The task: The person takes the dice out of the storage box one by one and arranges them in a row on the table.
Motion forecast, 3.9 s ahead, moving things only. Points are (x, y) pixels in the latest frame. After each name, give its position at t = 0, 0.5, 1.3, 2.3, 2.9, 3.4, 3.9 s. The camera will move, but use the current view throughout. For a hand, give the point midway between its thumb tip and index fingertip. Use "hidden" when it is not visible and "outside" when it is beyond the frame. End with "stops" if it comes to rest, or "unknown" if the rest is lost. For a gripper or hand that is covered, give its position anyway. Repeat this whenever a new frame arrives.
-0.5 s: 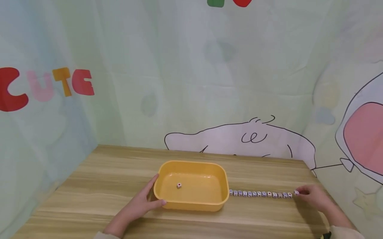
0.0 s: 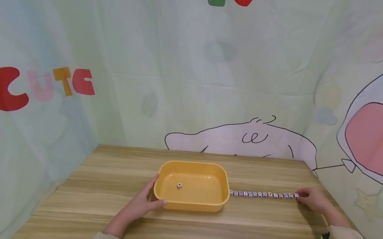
small white die: (179, 186) (179, 186) (179, 186) (180, 187) (201, 177) (274, 180) (303, 192)
right hand: (287, 195) (284, 184) (181, 179) (172, 188) (193, 178) (263, 180) (293, 191)

